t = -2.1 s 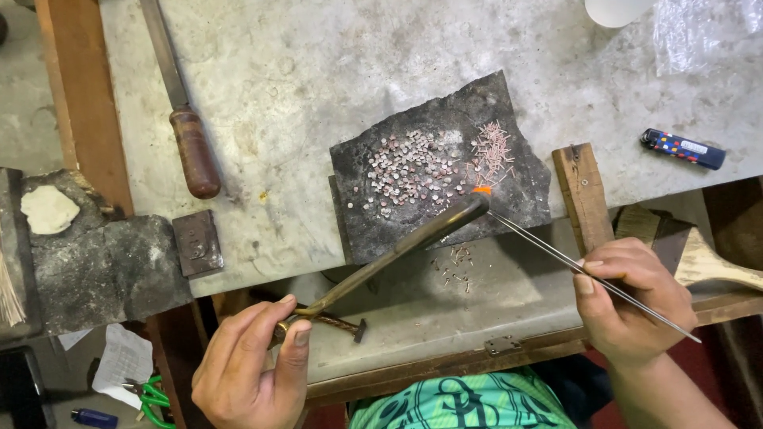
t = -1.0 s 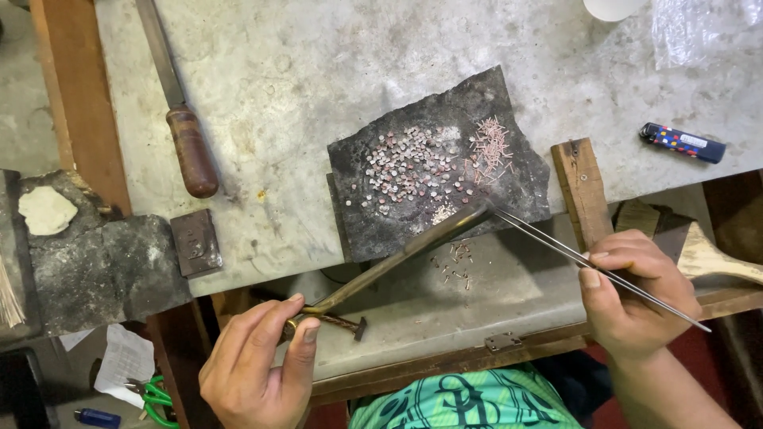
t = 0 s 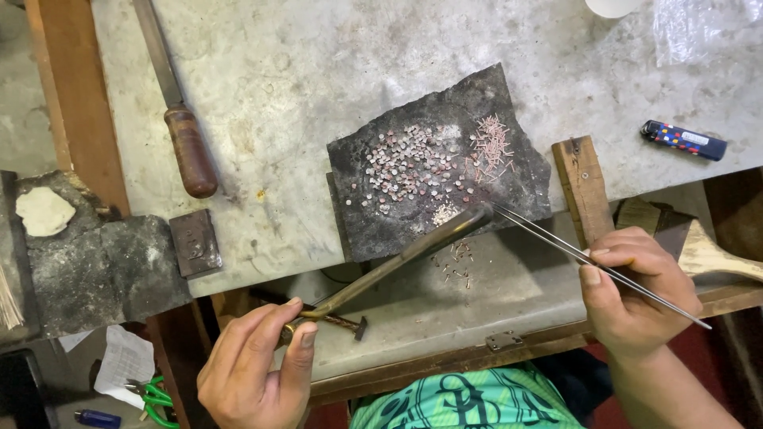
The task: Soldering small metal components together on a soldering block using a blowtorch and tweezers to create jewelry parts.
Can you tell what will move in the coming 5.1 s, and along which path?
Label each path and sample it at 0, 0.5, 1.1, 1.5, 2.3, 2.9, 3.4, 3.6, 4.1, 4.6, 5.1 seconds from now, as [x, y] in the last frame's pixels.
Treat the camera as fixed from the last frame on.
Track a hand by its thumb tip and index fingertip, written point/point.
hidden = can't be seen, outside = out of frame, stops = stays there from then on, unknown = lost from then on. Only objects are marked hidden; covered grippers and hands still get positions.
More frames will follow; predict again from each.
left hand: [311, 321]/[296, 304] [310, 319]/[297, 302] [307, 319]/[294, 300] [307, 318]/[294, 301] [309, 321]/[294, 302] [304, 323]/[290, 304] [310, 323]/[297, 305] [314, 322]/[300, 304] [316, 318]/[302, 299] [319, 317]/[305, 296] [323, 316]/[309, 294]
right hand: [589, 261]/[599, 258] [586, 261]/[597, 258] [586, 256]/[597, 253] [586, 257]/[597, 253] [592, 259]/[603, 253] [586, 260]/[597, 254] [588, 259]/[598, 254] [588, 260]/[598, 255] [601, 262]/[610, 258] stops

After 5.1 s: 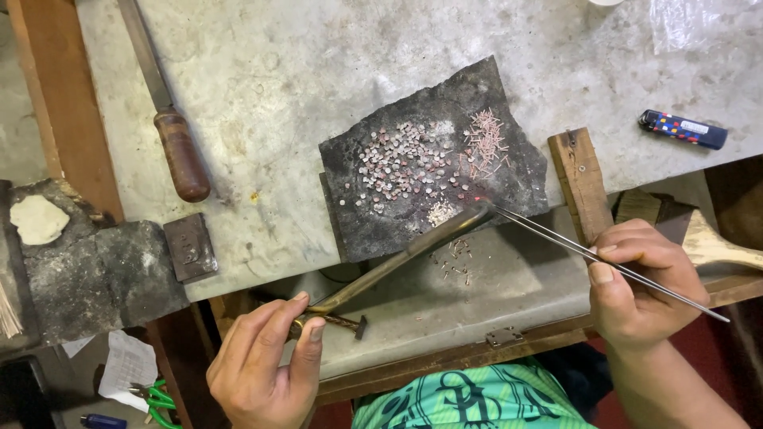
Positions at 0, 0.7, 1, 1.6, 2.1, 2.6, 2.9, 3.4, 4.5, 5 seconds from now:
brass blowtorch: [395, 262] [397, 260] [389, 258] [342, 246] [329, 244] [320, 248] [313, 245] [310, 239] stops
long steel tweezers: [612, 265] [612, 265] [608, 263] [602, 259] [601, 258] [607, 271] [606, 300] [599, 320] [429, 247] [409, 320]
tiny metal stud: [479, 198] [479, 198] [478, 199] [477, 200] [477, 199] [486, 195] [489, 201] [478, 198] [329, 233] [269, 302]
left hand: [318, 318]/[303, 297] [324, 317]/[307, 296] [317, 315]/[301, 294] [272, 322]/[259, 302] [258, 329]/[248, 308] [253, 330]/[245, 309] [249, 330]/[243, 310] [257, 318]/[250, 300] [261, 309]/[251, 295] [260, 307]/[251, 293]
right hand: [602, 260]/[608, 254] [600, 260]/[606, 255] [599, 259]/[606, 253] [597, 257]/[603, 252] [594, 255]/[600, 254] [604, 267]/[607, 265] [608, 311]/[621, 304] [600, 337]/[619, 331] [469, 253]/[465, 239] [432, 331]/[430, 309]

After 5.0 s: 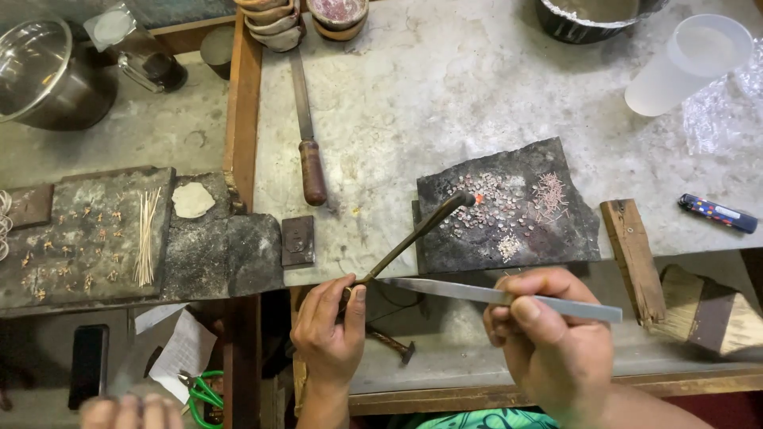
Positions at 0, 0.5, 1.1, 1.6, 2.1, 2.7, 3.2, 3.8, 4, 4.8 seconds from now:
long steel tweezers: [501, 297] [306, 313] [337, 321] [632, 321] [637, 293] [629, 298] [626, 293] stops
tiny metal stud: [376, 280] [255, 264] [261, 271] [261, 271] hidden hidden hidden hidden hidden hidden
left hand: [360, 289]/[351, 279] [306, 358]/[298, 347] [240, 326]/[243, 341] [266, 307]/[259, 303] [267, 295]/[262, 291] [366, 280]/[359, 270] [363, 282]/[355, 271] [361, 285]/[353, 272] stops
right hand: [521, 305]/[518, 291] [301, 329]/[293, 313] [329, 333]/[316, 316] [623, 322]/[645, 320] [624, 295]/[637, 289] [619, 295]/[625, 290] [620, 295]/[627, 287] stops

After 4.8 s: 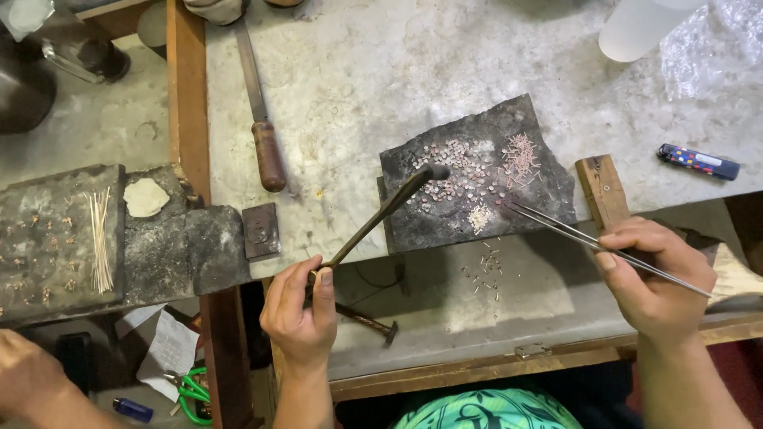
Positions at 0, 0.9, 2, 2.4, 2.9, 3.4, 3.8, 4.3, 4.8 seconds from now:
brass blowtorch: [374, 220] [381, 232] [394, 229] [397, 229] [399, 228] [398, 231] [405, 231] [386, 216] [399, 230]
long steel tweezers: [609, 249] [622, 253] [629, 235] [626, 234] [626, 232] [619, 229] [624, 232] stops
left hand: [325, 272]/[320, 260] [325, 271]/[316, 260] [335, 258]/[325, 247] [339, 256]/[331, 247] [340, 254]/[332, 247] [338, 259]/[330, 250] [339, 260]/[330, 249] [313, 256]/[305, 247] [329, 260]/[320, 250]
right hand: [604, 251]/[611, 243] [609, 255]/[617, 242] [622, 237]/[626, 228] [618, 238]/[623, 228] [613, 236]/[620, 223] [607, 231]/[615, 220] [616, 237]/[622, 226] [625, 230]/[633, 221] [622, 231]/[629, 222]

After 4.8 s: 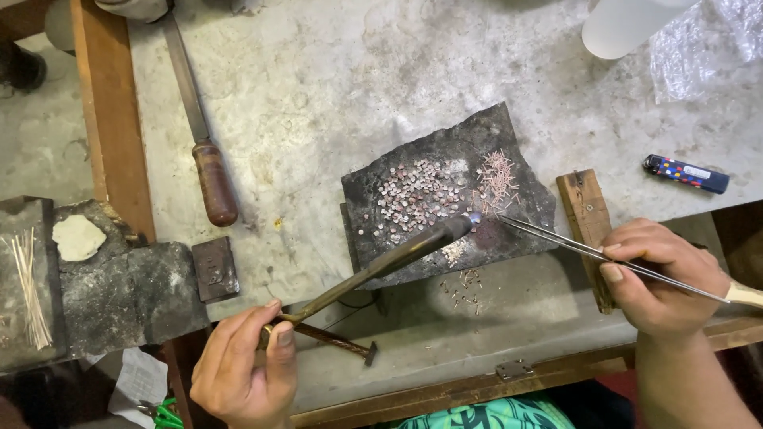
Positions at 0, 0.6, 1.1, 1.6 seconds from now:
brass blowtorch: [364, 275] [371, 292] [374, 292] [354, 296]
long steel tweezers: [613, 259] [614, 275] [615, 286] [589, 284]
left hand: [284, 324]/[276, 306] [290, 336]/[279, 317] [297, 337]/[285, 320] [272, 346]/[264, 329]
right hand: [605, 260]/[613, 250] [603, 272]/[609, 266] [601, 283]/[607, 274] [574, 288]/[580, 272]

